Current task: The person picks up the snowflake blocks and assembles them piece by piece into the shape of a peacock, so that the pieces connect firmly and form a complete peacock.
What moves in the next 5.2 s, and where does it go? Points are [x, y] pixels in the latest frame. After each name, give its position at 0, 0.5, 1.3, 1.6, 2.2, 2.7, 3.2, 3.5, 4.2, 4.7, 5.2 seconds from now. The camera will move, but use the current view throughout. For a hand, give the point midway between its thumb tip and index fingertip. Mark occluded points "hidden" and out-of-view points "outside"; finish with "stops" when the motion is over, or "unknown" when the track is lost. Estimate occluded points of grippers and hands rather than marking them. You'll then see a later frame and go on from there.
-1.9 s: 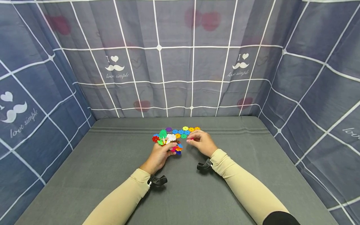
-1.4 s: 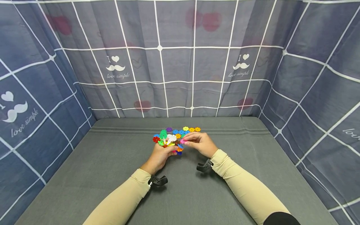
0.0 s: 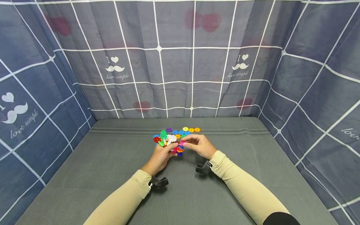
orange snowflake block: [197, 130] [197, 130] [197, 133] [194, 139] [184, 141] [182, 143] [182, 142] [180, 137] [180, 138] hidden hidden
green snowflake block: [183, 136] [183, 136] [183, 136] [183, 136] [183, 136] [183, 136] [183, 136] [183, 136] [183, 136] [186, 147] [186, 137]
right hand: [182, 144] [193, 136] [196, 135] [193, 140] [184, 142] [183, 145] [182, 143] [184, 136] [184, 145] [185, 150] [185, 138]

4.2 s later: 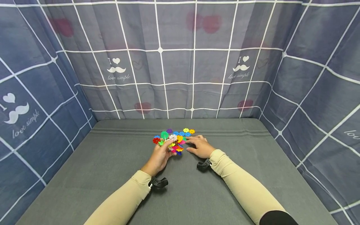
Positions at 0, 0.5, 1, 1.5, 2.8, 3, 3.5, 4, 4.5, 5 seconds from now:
green snowflake block: [185, 139] [186, 148] [186, 138] [179, 141] [180, 142] stops
right hand: [185, 146] [185, 151] [185, 139] [180, 143] [179, 143] [180, 144] [178, 142] [179, 145] [181, 155] [183, 142]

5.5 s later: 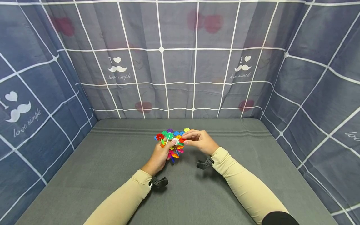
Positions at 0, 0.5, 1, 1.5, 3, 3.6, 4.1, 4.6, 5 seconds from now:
orange snowflake block: [179, 137] [179, 137] [179, 137] [179, 137] [184, 143] [179, 138] [180, 140] [179, 141] [180, 136]
right hand: [182, 142] [181, 143] [180, 143] [179, 142] [181, 145] [180, 138] [178, 141] [176, 143] [179, 132]

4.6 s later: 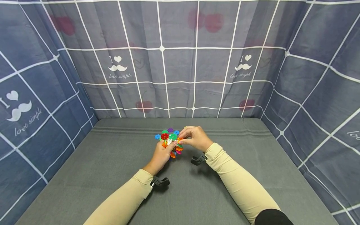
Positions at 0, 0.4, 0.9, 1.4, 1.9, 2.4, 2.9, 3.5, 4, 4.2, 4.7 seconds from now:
red snowflake block: hidden [183, 139] [180, 136] [181, 136] [182, 138] [183, 140] [184, 141] [186, 143] [187, 147] [186, 146] [185, 141]
orange snowflake block: [179, 141] [180, 135] [177, 132] [177, 133] [179, 135] hidden hidden hidden hidden hidden hidden
blue snowflake block: hidden hidden hidden [185, 140] [182, 131] [180, 133] [179, 135] [180, 138] [181, 141] [180, 140] [180, 135]
left hand: [176, 142] [176, 140] [170, 137] [168, 137] [170, 138] [172, 140] [173, 141] [173, 139] [176, 140] [174, 140] [171, 137]
right hand: [177, 142] [180, 131] [182, 144] [184, 141] [183, 133] [180, 135] [180, 136] [181, 139] [181, 141] [180, 140] [184, 131]

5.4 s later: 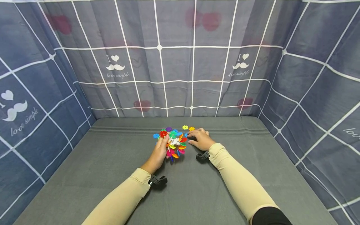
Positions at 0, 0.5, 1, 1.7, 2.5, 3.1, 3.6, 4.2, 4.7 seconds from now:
red snowflake block: [183, 140] [185, 143] [185, 148] hidden hidden hidden hidden hidden hidden
blue snowflake block: [186, 134] [189, 141] [185, 131] [183, 137] [180, 142] [176, 136] [179, 138] [179, 139] hidden
orange snowflake block: [191, 129] [191, 129] [191, 129] [191, 129] [191, 129] [191, 129] [191, 134] [187, 134] [183, 132]
right hand: [186, 140] [187, 143] [184, 133] [180, 139] [178, 141] [191, 129] [191, 138] [185, 134] [182, 133]

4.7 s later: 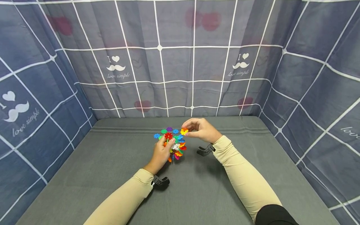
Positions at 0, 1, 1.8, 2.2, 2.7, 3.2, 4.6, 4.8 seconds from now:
multicolored snowflake block peacock assembly: [175, 147] [177, 149] [178, 149] [177, 148] [172, 142] [171, 138] [177, 149] [178, 149]
orange snowflake block: [184, 132] [181, 139] [182, 140] [180, 138] [170, 128] [165, 124] hidden hidden
white snowflake block: hidden [169, 135] [169, 135] [169, 135] hidden hidden [181, 133] [180, 134]
left hand: [172, 141] [174, 143] [175, 144] [174, 142] [158, 133] [159, 131] [170, 138] [171, 139]
right hand: [182, 132] [179, 140] [179, 142] [177, 138] [178, 136] [176, 150] [181, 133] [180, 135]

